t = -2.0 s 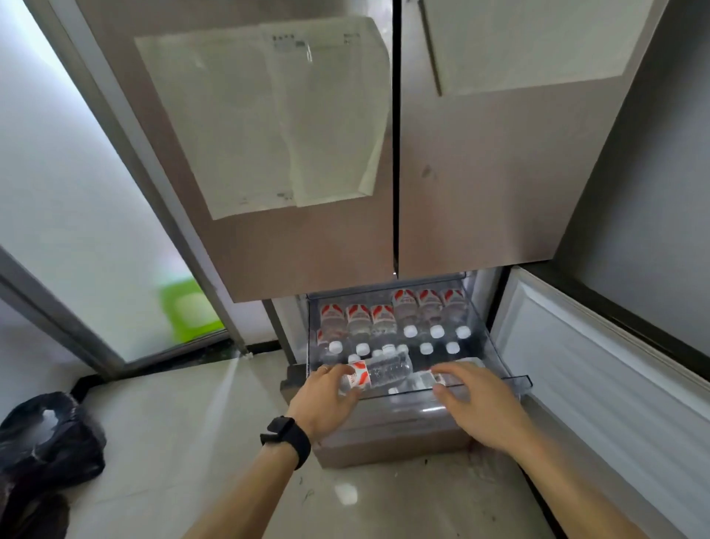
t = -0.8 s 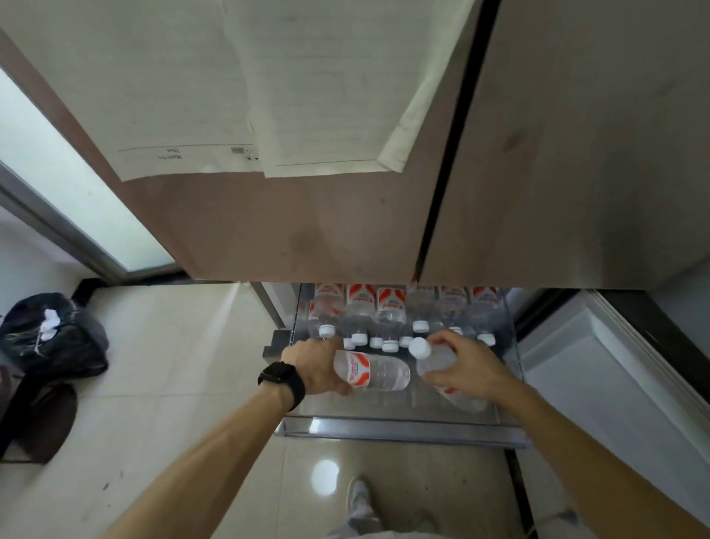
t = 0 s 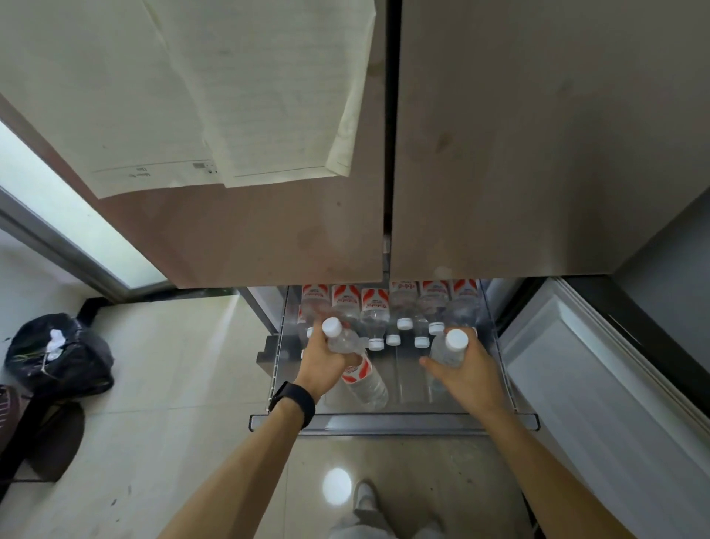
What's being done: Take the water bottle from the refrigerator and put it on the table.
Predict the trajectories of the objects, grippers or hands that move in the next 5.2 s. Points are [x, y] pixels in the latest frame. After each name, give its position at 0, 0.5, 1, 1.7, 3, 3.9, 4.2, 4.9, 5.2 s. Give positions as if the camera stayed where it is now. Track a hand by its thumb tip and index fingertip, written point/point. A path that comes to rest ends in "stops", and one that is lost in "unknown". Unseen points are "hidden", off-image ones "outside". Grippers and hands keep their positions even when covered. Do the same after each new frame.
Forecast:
clear water bottle with red label: [355, 365] [387, 365] [381, 360] outside hidden hidden hidden hidden hidden
clear water bottle with red label: [446, 358] [446, 368] [455, 360] outside hidden hidden hidden hidden hidden
left hand: [359, 358]/[341, 319] [405, 376]/[395, 344] [394, 372]/[386, 348] outside unknown
right hand: [418, 362]/[444, 338] [423, 377]/[450, 350] [439, 364]/[463, 341] outside unknown

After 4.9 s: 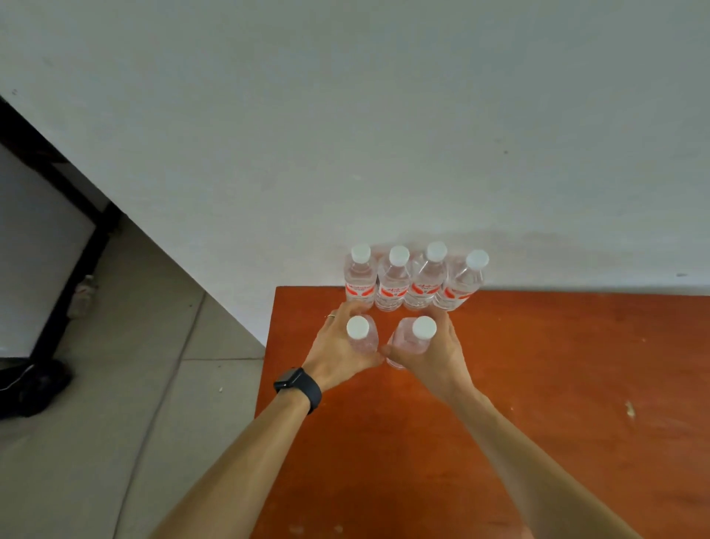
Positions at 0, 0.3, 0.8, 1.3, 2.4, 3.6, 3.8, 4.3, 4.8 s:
clear water bottle with red label: [361, 337] [358, 327] [359, 318] [364, 310] [362, 309] hidden hidden hidden hidden
clear water bottle with red label: [409, 341] [409, 338] [409, 320] [399, 308] [397, 310] hidden hidden hidden hidden
left hand: [388, 353]/[368, 307] [379, 339]/[353, 297] [377, 329]/[350, 291] [382, 321]/[353, 283] [379, 329]/[336, 291] unknown
right hand: [382, 350]/[418, 306] [395, 357]/[418, 309] [405, 332]/[420, 305] [397, 325]/[414, 292] [406, 331]/[429, 294] unknown

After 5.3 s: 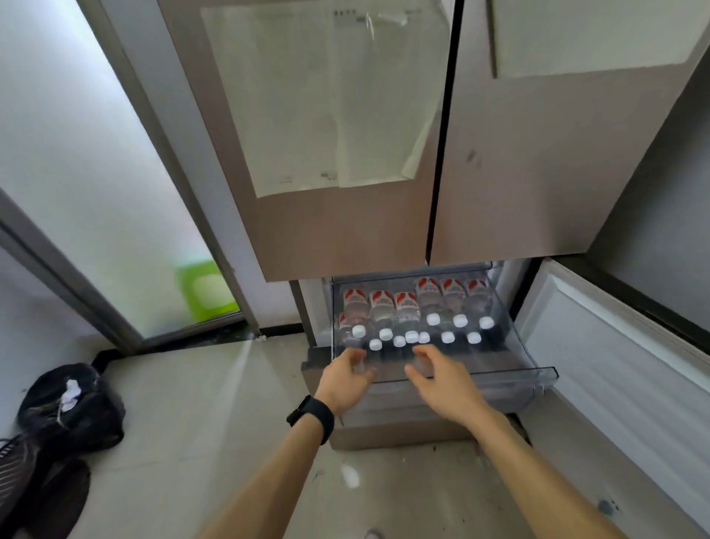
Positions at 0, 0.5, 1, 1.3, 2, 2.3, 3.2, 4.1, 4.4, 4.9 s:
clear water bottle with red label: [356, 309] [356, 309] [352, 306] [353, 308] [393, 337] [395, 339] [357, 331] hidden hidden hidden
clear water bottle with red label: [383, 311] [383, 311] [386, 313] [404, 330] [424, 345] [424, 347] [439, 336] hidden hidden hidden
left hand: [375, 371]/[364, 354] [374, 326]/[351, 325] [358, 308]/[362, 331] [341, 311]/[327, 320] [400, 336]/[390, 324] [402, 359]/[399, 327] [378, 345]/[355, 308] unknown
right hand: [406, 366]/[412, 348] [384, 327]/[380, 335] [385, 320]/[379, 333] [424, 326]/[434, 336] [417, 337]/[421, 326] [409, 365]/[417, 333] [419, 351]/[432, 318] unknown

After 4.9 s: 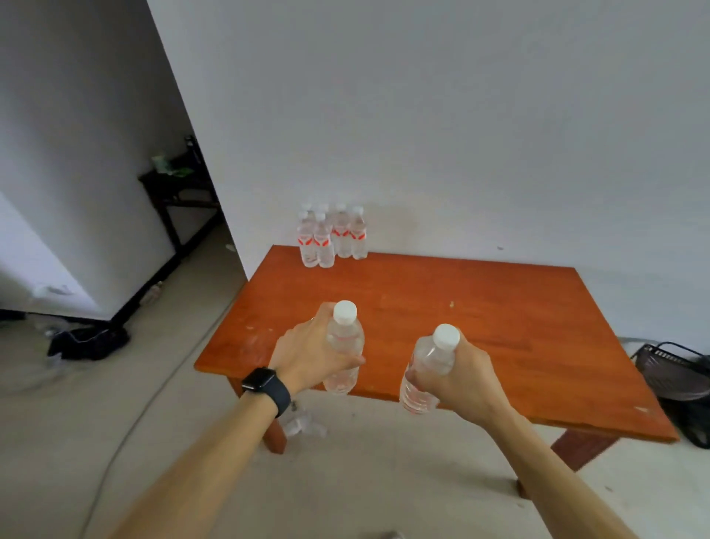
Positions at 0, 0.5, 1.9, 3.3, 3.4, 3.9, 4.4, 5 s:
clear water bottle with red label: [343, 348] [332, 291] [342, 248] [340, 248] [341, 248] [340, 243] [340, 243] hidden
clear water bottle with red label: [429, 369] [382, 279] [354, 234] [356, 238] [357, 240] [358, 240] [358, 240] hidden
left hand: [368, 353]/[343, 312] [348, 278]/[334, 256] [342, 239]/[337, 215] [339, 235]/[340, 213] [337, 234]/[340, 212] [341, 234]/[347, 221] [451, 278]/[467, 269] outside
right hand: [410, 373]/[426, 357] [366, 284]/[382, 267] [345, 236]/[361, 228] [344, 242]/[363, 239] [344, 244]/[364, 242] [361, 242]/[364, 239] [471, 277]/[477, 273] outside

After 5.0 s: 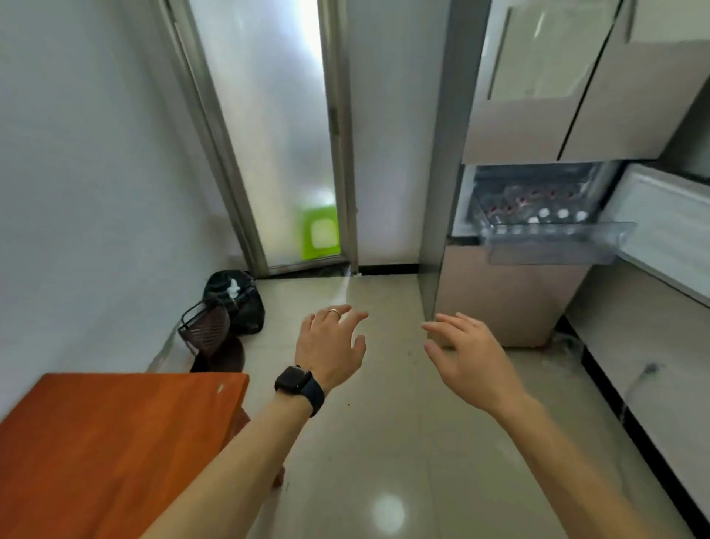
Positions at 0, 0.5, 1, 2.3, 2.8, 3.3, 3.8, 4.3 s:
clear water bottle with red label: hidden [540, 194] [540, 194] [543, 200] [559, 192] [554, 204] stops
left hand: [363, 334]/[367, 308] [505, 235]/[512, 219] [529, 206]/[532, 197] [533, 202]/[527, 214] [531, 190]/[512, 196] [531, 206]/[525, 199] [542, 215]/[528, 204] [541, 217]/[529, 209]
right hand: [427, 344]/[424, 323] [566, 239]/[565, 229] [579, 208]/[579, 202] [542, 207]/[534, 214] [568, 190]/[575, 203] [554, 206]/[557, 201] [544, 216]/[545, 209] [547, 218]/[545, 207]

